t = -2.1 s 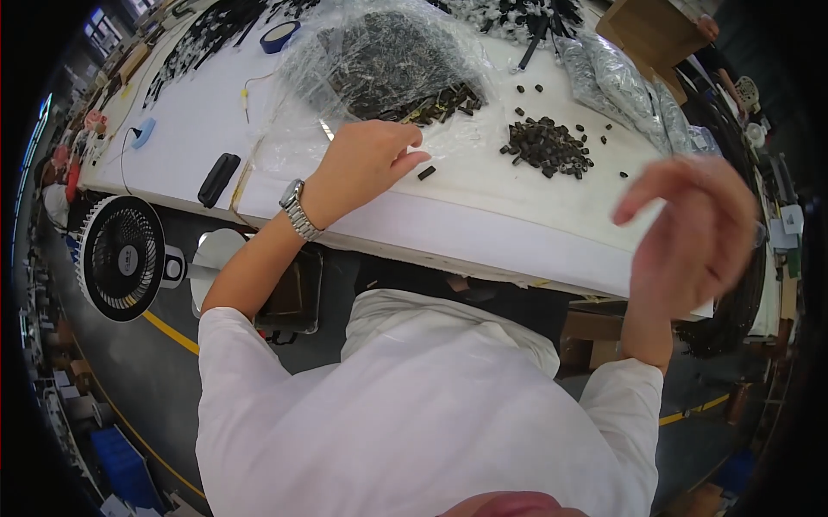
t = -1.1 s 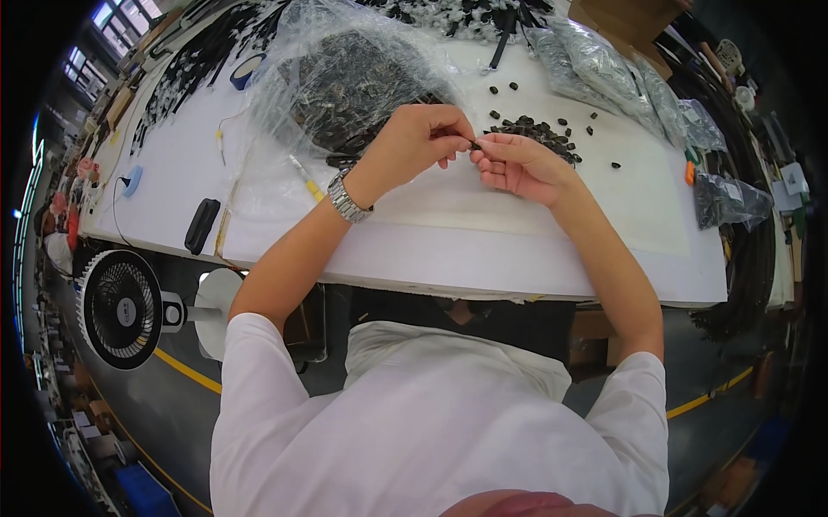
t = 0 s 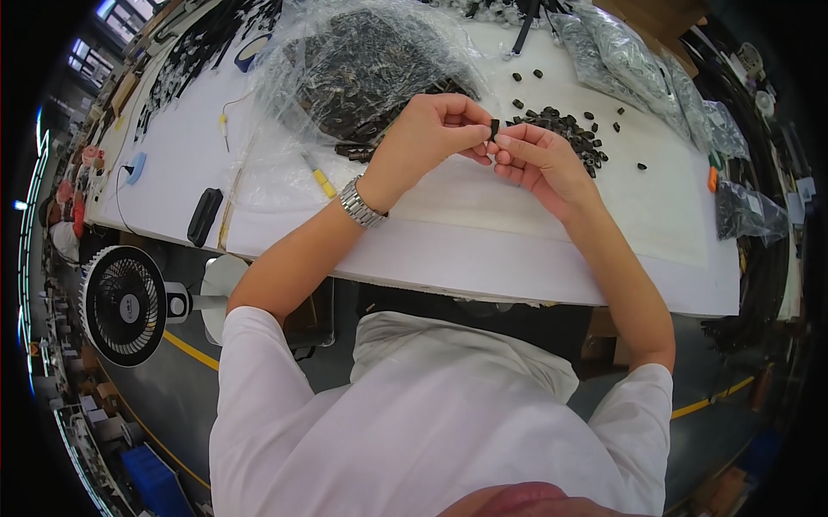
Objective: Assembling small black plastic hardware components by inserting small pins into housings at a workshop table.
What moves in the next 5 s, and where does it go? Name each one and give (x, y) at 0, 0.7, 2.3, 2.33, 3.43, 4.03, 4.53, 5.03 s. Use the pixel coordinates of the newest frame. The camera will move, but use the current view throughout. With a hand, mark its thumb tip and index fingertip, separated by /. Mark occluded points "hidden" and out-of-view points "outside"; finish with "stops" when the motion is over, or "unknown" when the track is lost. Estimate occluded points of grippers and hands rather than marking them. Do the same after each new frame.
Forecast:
small black plastic clip: (494, 129) (489, 127) (489, 141) (489, 141) (494, 155) (495, 141) (495, 160) (487, 178)
left hand: (488, 129)/(491, 125) (481, 132)/(472, 130) (479, 139)/(477, 137) (479, 139)/(477, 138) (487, 163)/(485, 159) (487, 141)/(490, 144) (493, 136)/(487, 140) (466, 144)/(477, 137)
right hand: (504, 138)/(498, 138) (495, 137)/(498, 142) (501, 130)/(485, 137) (500, 131)/(485, 138) (502, 155)/(500, 152) (508, 140)/(501, 146) (501, 145)/(492, 150) (509, 146)/(506, 142)

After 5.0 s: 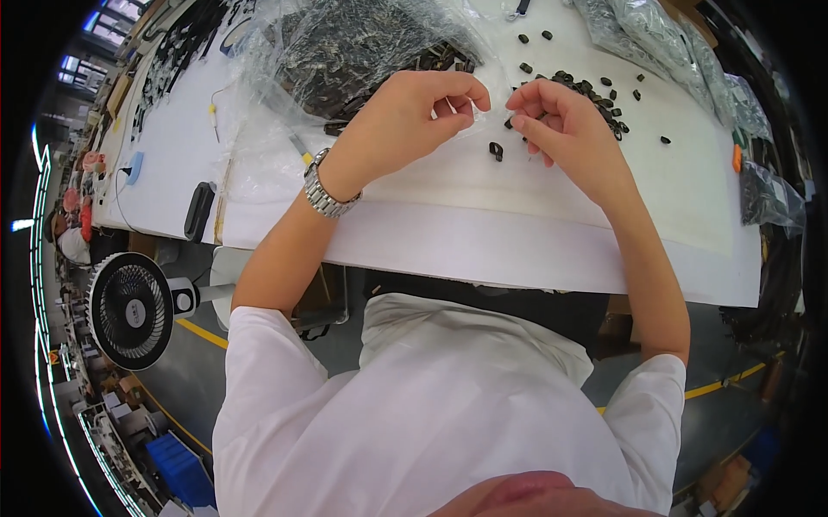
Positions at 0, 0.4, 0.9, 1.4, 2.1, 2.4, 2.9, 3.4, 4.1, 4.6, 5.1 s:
small black plastic clip: (495, 151) (502, 146) (503, 123) (494, 114) (492, 108) (485, 101) (494, 111) (499, 139) (504, 124) (505, 112) (507, 112)
left hand: (471, 114)/(483, 106) (476, 127)/(492, 115) (492, 119)/(500, 103) (483, 116)/(481, 109) (481, 106)/(477, 105) (481, 101)/(475, 101) (483, 108)/(481, 102) (493, 144)/(491, 138) (499, 136)/(491, 132) (495, 123)/(494, 113) (496, 120)/(490, 109)
right hand: (520, 116)/(516, 111) (511, 155)/(512, 136) (514, 122)/(513, 124) (505, 113)/(497, 106) (505, 93)/(490, 101) (499, 98)/(488, 99) (507, 108)/(498, 107) (513, 140)/(508, 138) (518, 128)/(517, 125) (517, 121)/(518, 117) (517, 121)/(519, 115)

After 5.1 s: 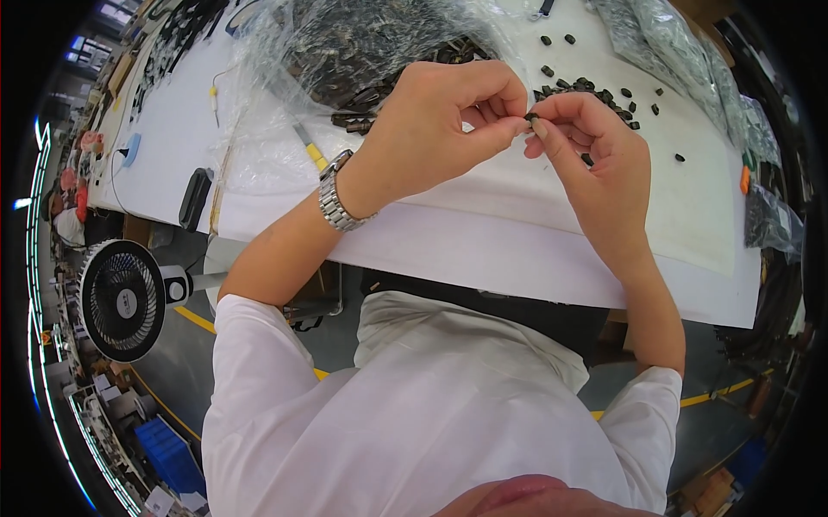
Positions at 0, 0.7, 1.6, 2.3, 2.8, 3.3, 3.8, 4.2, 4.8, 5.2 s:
small black plastic clip: (530, 118) (538, 97) (519, 108) (519, 95) (520, 91) (513, 95) (513, 98) (521, 95) (527, 104) (526, 100)
left hand: (516, 124)/(511, 112) (523, 89)/(540, 91) (506, 107)/(508, 98) (507, 99)/(503, 94) (509, 95)/(509, 96) (505, 98)/(497, 93) (509, 94)/(504, 95) (518, 88)/(517, 98) (515, 104)/(515, 100) (516, 103)/(514, 98)
right hand: (539, 127)/(541, 121) (548, 103)/(551, 94) (527, 117)/(517, 106) (522, 107)/(522, 96) (534, 99)/(515, 92) (524, 102)/(512, 101) (527, 101)/(507, 105) (537, 102)/(512, 108) stops

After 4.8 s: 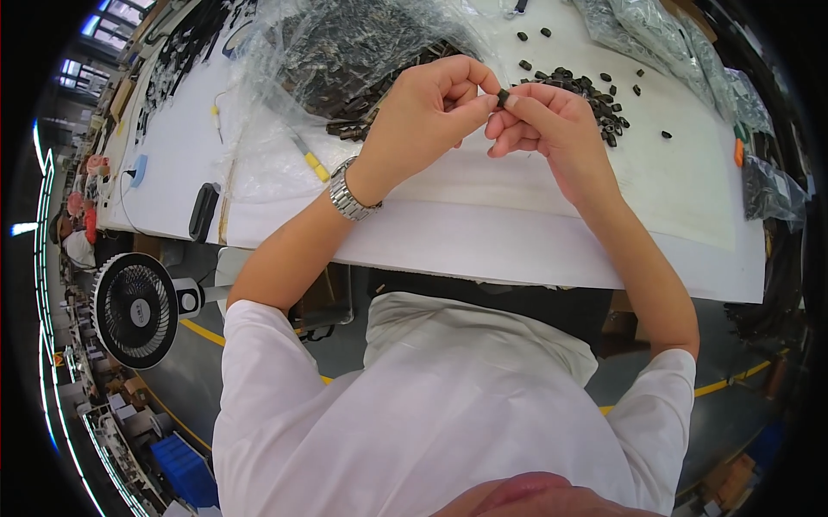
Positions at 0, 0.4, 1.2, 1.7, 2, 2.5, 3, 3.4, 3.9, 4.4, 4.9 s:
small black plastic clip: hidden hidden hidden hidden (498, 110) (501, 95) (496, 101) (511, 101) (514, 100) (506, 98) (498, 113)
left hand: (492, 100)/(492, 96) (492, 99)/(491, 94) (443, 68)/(442, 65) (441, 73)/(445, 66) (474, 99)/(488, 92) (492, 99)/(500, 81) (494, 104)/(501, 89) (498, 105)/(498, 104) (507, 102)/(502, 96) (491, 94)/(510, 82) (490, 117)/(492, 105)
right hand: (514, 97)/(495, 109) (512, 94)/(493, 107) (527, 99)/(527, 76) (498, 119)/(497, 112) (512, 99)/(502, 112) (519, 101)/(504, 102) (514, 105)/(501, 106) (515, 111)/(516, 119) (526, 89)/(511, 94) (515, 93)/(505, 98) (511, 113)/(503, 111)

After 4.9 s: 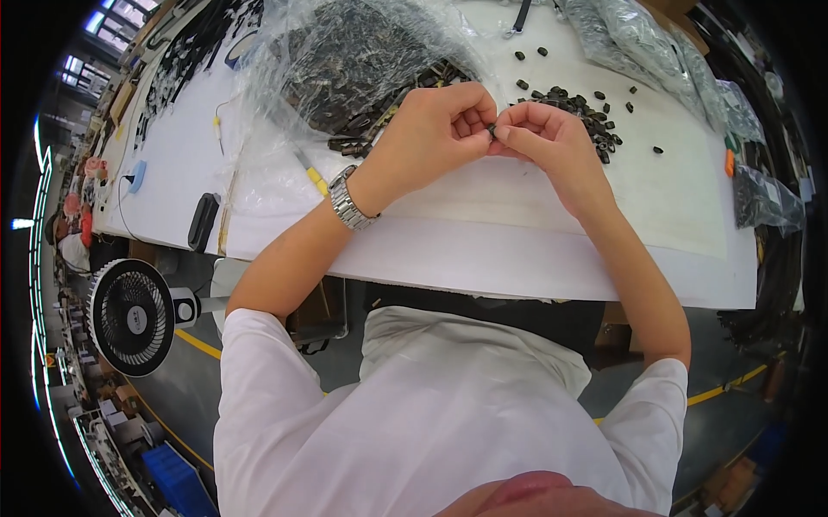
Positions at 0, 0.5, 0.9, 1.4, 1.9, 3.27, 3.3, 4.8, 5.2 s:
small black plastic clip: (492, 131) (495, 143) (494, 149) (504, 115) (505, 126) (496, 116) (496, 116) (498, 114) (500, 127)
left hand: (484, 134)/(486, 122) (490, 147)/(490, 141) (496, 150)/(488, 146) (497, 115)/(498, 117) (497, 125)/(509, 120) (485, 118)/(483, 111) (485, 119)/(482, 112) (495, 110)/(492, 110) (495, 126)/(489, 128)
right hand: (504, 131)/(497, 129) (504, 142)/(505, 142) (504, 149)/(503, 148) (512, 122)/(516, 110) (522, 121)/(514, 106) (500, 128)/(500, 117) (499, 128)/(499, 118) (510, 119)/(497, 122) (503, 137)/(496, 142)

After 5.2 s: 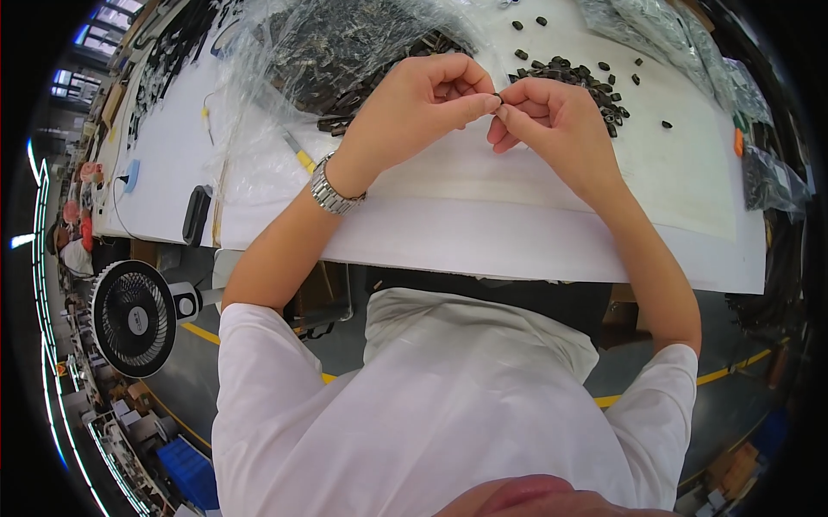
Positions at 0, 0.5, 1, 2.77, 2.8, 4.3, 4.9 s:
left hand: (492, 98)/(486, 101) (492, 103)/(484, 108) (491, 94)/(490, 83) (497, 90)/(496, 98) (498, 91)/(496, 99) (479, 93)/(480, 84) (482, 92)/(498, 81)
right hand: (502, 110)/(495, 116) (507, 109)/(494, 117) (514, 93)/(496, 101) (506, 108)/(506, 99) (505, 109)/(505, 101) (514, 87)/(504, 87) (518, 100)/(501, 98)

